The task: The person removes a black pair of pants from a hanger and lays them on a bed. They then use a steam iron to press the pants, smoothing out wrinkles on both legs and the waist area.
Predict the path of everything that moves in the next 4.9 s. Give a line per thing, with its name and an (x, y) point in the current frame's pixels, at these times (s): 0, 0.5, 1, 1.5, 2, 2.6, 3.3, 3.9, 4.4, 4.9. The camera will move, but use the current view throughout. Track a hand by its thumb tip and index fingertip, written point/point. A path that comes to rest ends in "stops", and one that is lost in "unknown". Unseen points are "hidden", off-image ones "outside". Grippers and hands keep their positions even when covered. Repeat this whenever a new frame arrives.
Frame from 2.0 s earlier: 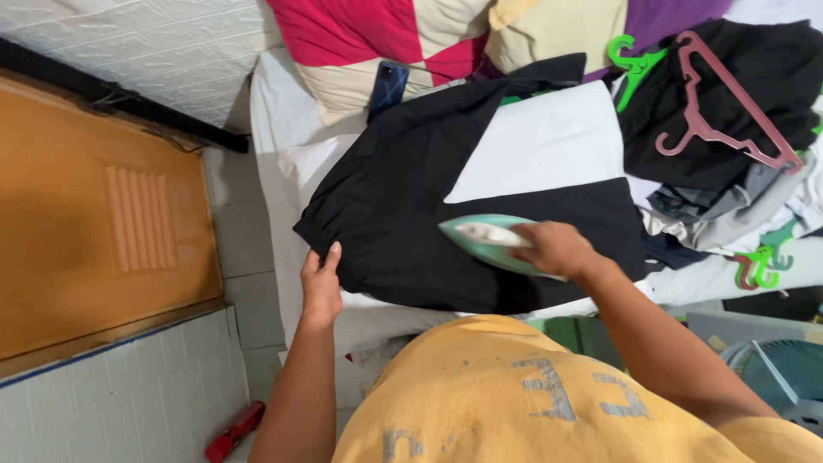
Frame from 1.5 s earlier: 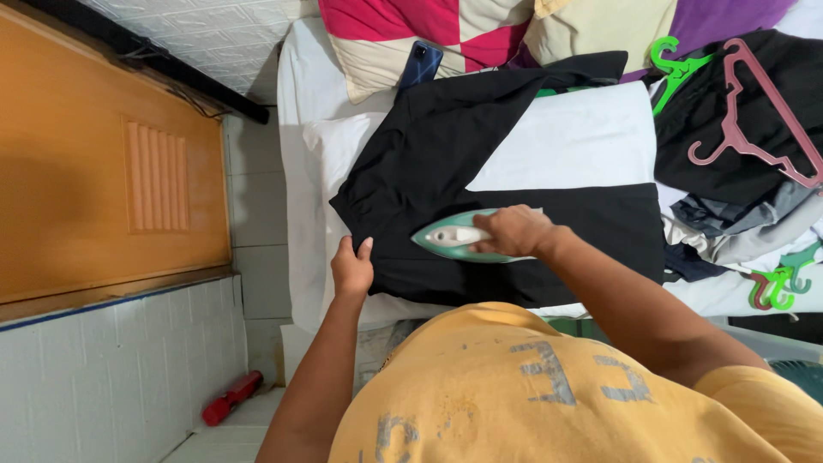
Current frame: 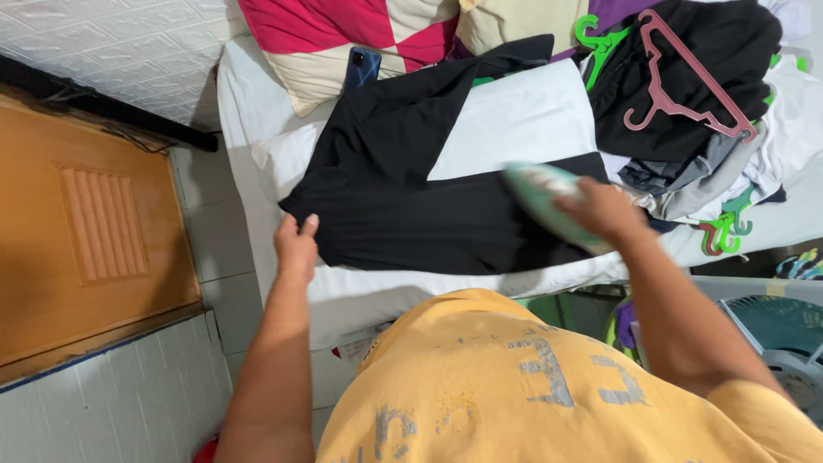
black pants: (411, 199) (396, 204) (388, 200) (393, 199) (358, 208) (404, 194) (406, 196) (395, 192) (377, 202) (422, 194)
teal and white steam iron: (556, 203) (526, 252) (382, 256) (528, 224) (581, 263) (519, 207) (468, 228) (580, 243) (556, 164) (633, 294)
left hand: (315, 218)/(306, 209) (299, 238)/(282, 234) (291, 234)/(284, 232) (292, 243)/(277, 239) (223, 244)/(188, 235) (383, 197)/(378, 174) (372, 182)/(370, 165) (343, 176)/(321, 158) (262, 232)/(254, 216) (367, 163)/(363, 141)
right hand: (552, 203)/(575, 191) (535, 260)/(553, 239) (383, 270)/(388, 247) (538, 226)/(554, 208) (591, 263)/(612, 255) (528, 210)/(550, 201) (472, 236)/(488, 220) (582, 244)/(606, 239) (562, 162)/(584, 165) (645, 283)/(650, 301)

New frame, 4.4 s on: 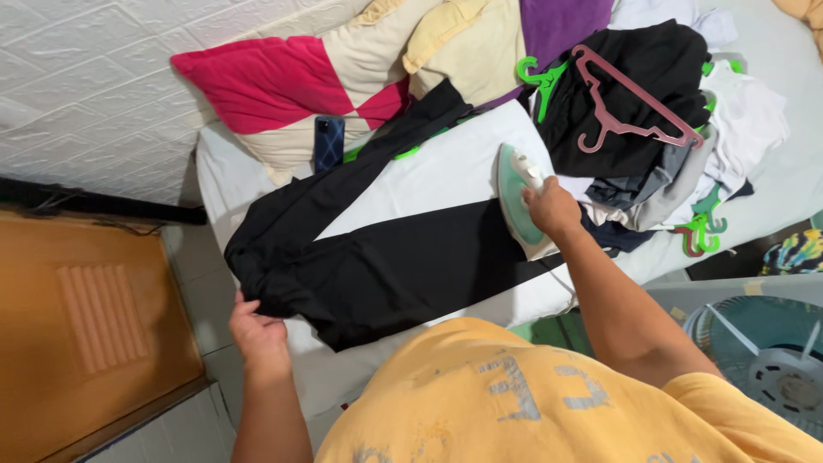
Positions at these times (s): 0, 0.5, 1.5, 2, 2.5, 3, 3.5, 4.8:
black pants: (360, 255) (393, 248) (490, 268) (422, 273) (387, 235) (390, 229) (391, 231) (408, 263)
teal and white steam iron: (522, 197) (613, 314) (619, 405) (634, 426) (655, 266) (605, 232) (611, 166) (485, 246)
left hand: (253, 300)/(244, 285) (336, 228)/(332, 208) (340, 284)/(353, 233) (316, 281)/(322, 283) (287, 265)/(264, 256) (389, 271)/(379, 267) (382, 266)/(380, 245) (307, 256)/(287, 256)
right hand: (526, 194)/(548, 194) (621, 302)/(630, 319) (638, 385)/(632, 402) (636, 417)/(665, 452) (664, 265)/(665, 270) (587, 198)/(590, 206) (610, 173)/(625, 177) (500, 256)/(507, 238)

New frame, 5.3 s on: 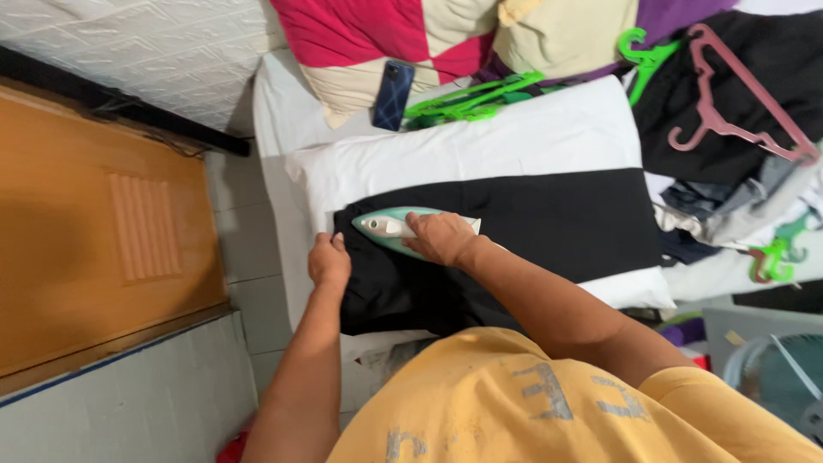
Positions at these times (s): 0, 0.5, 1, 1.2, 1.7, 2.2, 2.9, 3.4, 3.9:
black pants: (495, 231) (465, 247) (466, 240) (467, 248) (494, 224) (463, 246) (487, 229) (457, 246) (479, 225)
teal and white steam iron: (405, 231) (577, 236) (561, 232) (577, 254) (449, 257) (604, 252) (402, 213) (613, 235) (467, 252)
left hand: (339, 233)/(331, 240) (336, 211)/(325, 215) (443, 285)/(432, 272) (439, 304)/(445, 302) (354, 232)/(327, 221) (345, 214)/(339, 216) (335, 218)/(336, 224) (336, 222)/(331, 224) (336, 215)/(318, 217)
right hand: (406, 242)/(417, 222) (569, 236)/(593, 217) (561, 232)/(583, 223) (581, 262)/(596, 236) (454, 270)/(464, 249) (608, 250)/(630, 236) (397, 224)/(414, 209) (610, 242)/(630, 221) (475, 266)/(486, 249)

